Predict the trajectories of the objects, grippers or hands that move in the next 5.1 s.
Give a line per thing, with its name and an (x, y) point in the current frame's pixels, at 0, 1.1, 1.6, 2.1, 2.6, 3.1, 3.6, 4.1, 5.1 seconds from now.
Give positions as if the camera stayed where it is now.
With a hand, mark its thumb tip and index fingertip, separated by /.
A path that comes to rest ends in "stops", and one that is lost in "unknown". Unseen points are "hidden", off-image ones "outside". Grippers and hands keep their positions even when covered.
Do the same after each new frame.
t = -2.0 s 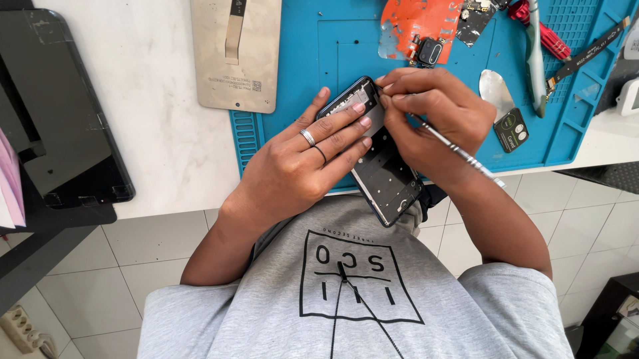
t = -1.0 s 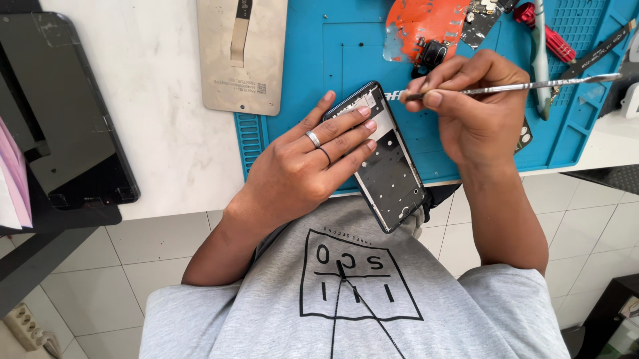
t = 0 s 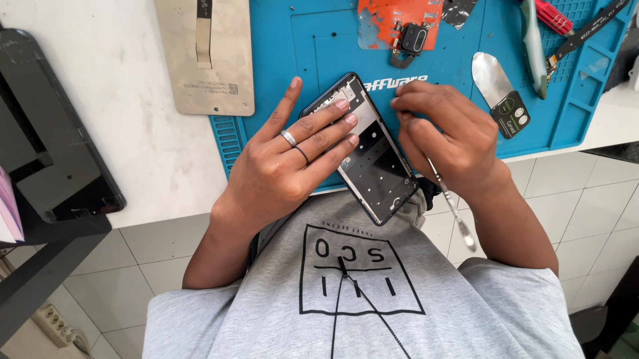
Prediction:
black smartphone frame: (358, 149) (371, 149) (372, 149) (378, 161) (366, 166) (367, 165) (369, 170) (366, 168) (375, 173)
thin metal spudger tool: (437, 176) (575, 87) (561, 124) (523, 183) (446, 175) (428, 175) (422, 179) (424, 184) (441, 170)
left hand: (340, 146)/(356, 140) (350, 145)/(363, 139) (349, 144)/(362, 140) (345, 153)/(365, 143) (355, 160)/(359, 154) (342, 154)/(356, 151) stops
right hand: (407, 110)/(414, 125) (482, 124)/(541, 102) (487, 98)/(523, 138) (465, 147)/(439, 141) (386, 122)/(388, 133) (375, 118)/(384, 131) (375, 112)/(377, 131) (375, 123)/(383, 140) (380, 118)/(387, 133)

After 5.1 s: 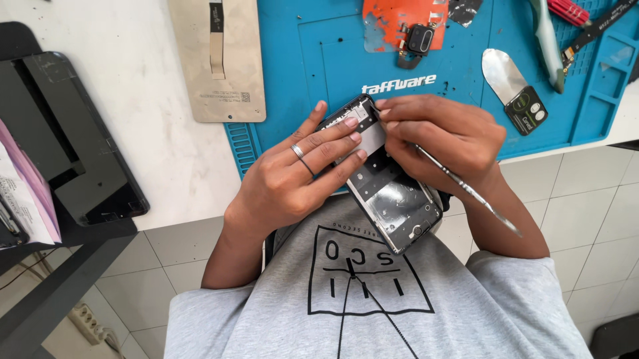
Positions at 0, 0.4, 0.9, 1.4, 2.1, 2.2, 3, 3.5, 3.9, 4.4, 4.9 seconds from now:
black smartphone frame: (380, 175) (379, 174) (383, 178) (379, 185) (373, 184) (374, 184) (373, 182) (364, 186) (352, 183) (353, 189) (360, 187)
thin metal spudger tool: (446, 171) (435, 165) (446, 158) (481, 171) (439, 182) (444, 178) (447, 178) (452, 167) (456, 167) (477, 133) (532, 157)
left hand: (347, 159)/(363, 154) (345, 154)/(360, 151) (345, 155)/(359, 151) (366, 162)/(372, 155) (363, 160)/(370, 154) (364, 160)/(372, 154) (365, 159)/(370, 155) (358, 154)/(362, 151) (352, 150)/(357, 146) (349, 153)/(358, 149) (346, 153)/(357, 145)
right hand: (384, 121)/(392, 135) (385, 122)/(393, 127) (390, 124)/(404, 127) (402, 129)/(411, 139) (392, 128)/(416, 140) (394, 124)/(423, 140) (388, 125)/(394, 137) (390, 120)/(399, 134) (393, 121)/(412, 137) (385, 116)/(399, 126) (433, 126)/(446, 135)

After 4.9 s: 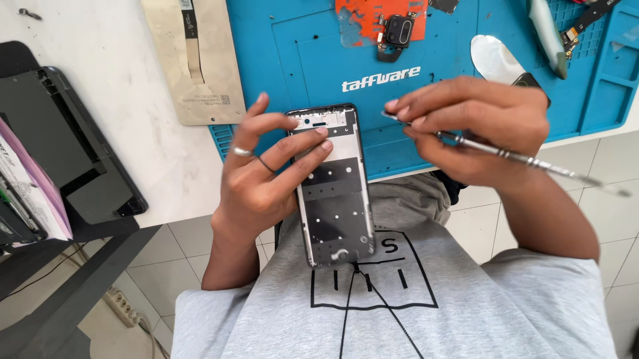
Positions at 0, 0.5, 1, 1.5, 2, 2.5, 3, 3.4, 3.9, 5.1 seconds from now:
black smartphone frame: (332, 185) (324, 195) (319, 194) (316, 197) (316, 200) (323, 200) (358, 218) (370, 217) (374, 216) (378, 212)
thin metal spudger tool: (504, 154) (444, 199) (459, 181) (475, 163) (468, 160) (445, 207) (439, 213) (445, 220) (451, 225) (444, 235)
left hand: (315, 152)/(328, 144) (322, 163)/(335, 155) (315, 167)/(334, 158) (314, 168)/(333, 161) (315, 171)/(335, 162) (320, 173)/(334, 164) (362, 189)/(367, 186) (371, 184)/(372, 191) stops
right hand: (403, 122)/(417, 131) (389, 159)/(390, 163) (386, 157)/(398, 160) (389, 148)/(405, 160) (379, 147)/(393, 157) (381, 158)/(391, 170) (390, 156)/(399, 176) (393, 163)/(404, 184) (396, 162)/(408, 186) (400, 177)/(413, 200)

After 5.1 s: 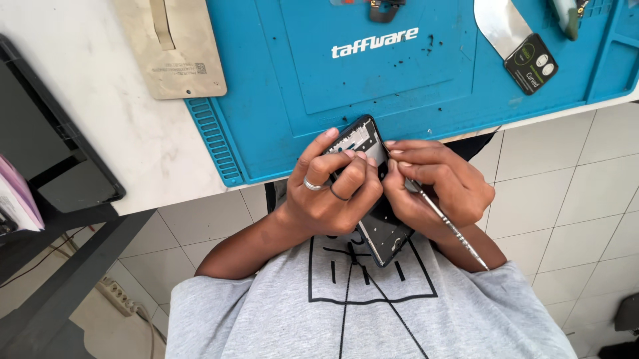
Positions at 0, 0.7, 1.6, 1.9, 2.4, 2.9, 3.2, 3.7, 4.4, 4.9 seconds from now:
black smartphone frame: (368, 190) (371, 192) (375, 198) (364, 202) (331, 202) (328, 201) (327, 200) (326, 199) (327, 198) (334, 166)
thin metal spudger tool: (439, 212) (450, 224) (452, 225) (443, 198) (439, 193) (454, 164) (459, 152) (462, 151) (491, 135) (468, 138)
left hand: (365, 157)/(366, 171) (368, 152)/(367, 170) (373, 157)/(369, 173) (369, 167)/(367, 169) (314, 168)/(338, 156) (306, 168)/(319, 148) (309, 165)/(320, 149) (309, 162)/(321, 146) (316, 159)/(323, 148) (315, 137)/(336, 118)
right hand: (392, 152)/(406, 176) (387, 156)/(400, 174) (395, 155)/(403, 177) (391, 128)/(391, 152) (383, 127)/(382, 151) (365, 120)/(385, 140) (368, 125)/(386, 137) (369, 119)/(388, 135) (376, 112)/(393, 127) (374, 90)/(395, 109)

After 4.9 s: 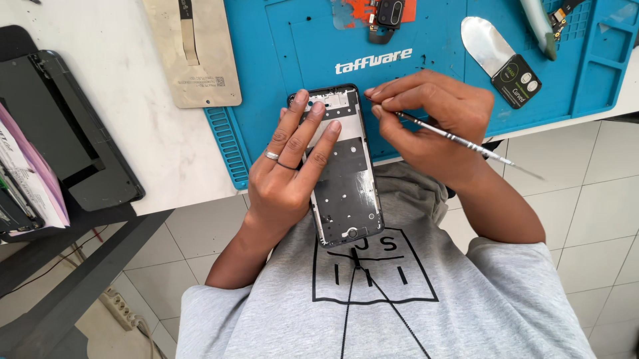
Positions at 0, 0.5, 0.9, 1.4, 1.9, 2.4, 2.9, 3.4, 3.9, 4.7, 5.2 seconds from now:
black smartphone frame: (336, 166) (336, 162) (349, 155) (349, 156) (365, 155) (363, 156) (362, 158) (358, 159) (338, 165) (332, 170) (330, 168)
thin metal spudger tool: (455, 139) (428, 150) (416, 157) (438, 142) (429, 153) (432, 158) (424, 156) (433, 166) (449, 117) (465, 107) (448, 118)
left hand: (320, 139)/(338, 122) (322, 139)/(339, 123) (348, 156)/(362, 145) (350, 151)/(358, 144) (350, 163)/(375, 146) (352, 161)/(372, 146) (356, 158)/(370, 149) (343, 158)/(367, 147) (326, 147)/(338, 139) (320, 141)/(334, 141) (321, 143)/(333, 139)
right hand: (372, 97)/(390, 114) (361, 95)/(372, 115) (357, 98)/(369, 116) (373, 92)/(380, 112) (370, 92)/(385, 115) (369, 99)/(387, 123) (365, 91)/(378, 114) (372, 104)/(388, 130) (362, 86)/(380, 101) (370, 86)/(390, 102) (359, 93)/(377, 104)

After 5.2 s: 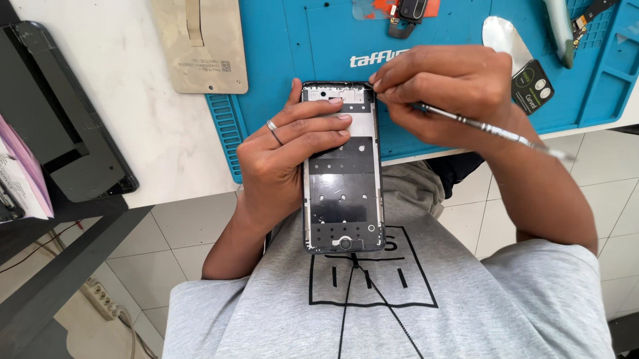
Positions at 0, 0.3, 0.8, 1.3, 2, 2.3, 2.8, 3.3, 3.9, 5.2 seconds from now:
black smartphone frame: (342, 168) (344, 172) (345, 172) (344, 172) (344, 173) (345, 173) (350, 171) (359, 167) stops
thin metal spudger tool: (470, 123) (512, 100) (476, 135) (455, 144) (408, 177) (415, 173) (500, 144) (438, 162) (406, 175) (416, 173)
left hand: (335, 141)/(346, 137) (331, 142)/(347, 142) (341, 148)/(349, 141) (338, 147)/(349, 143) (339, 147)/(352, 144) (335, 147)/(352, 143) (344, 148)/(355, 145) (365, 150)/(367, 149) (363, 155)/(371, 150) (360, 156)/(371, 149)
right hand: (377, 89)/(395, 103) (390, 82)/(417, 99) (383, 95)/(399, 112) (379, 96)/(390, 113) (385, 111)/(397, 130) (391, 109)/(398, 126) (401, 91)/(424, 107) (382, 98)/(389, 116) (381, 113)/(389, 121) (383, 109)/(405, 126)

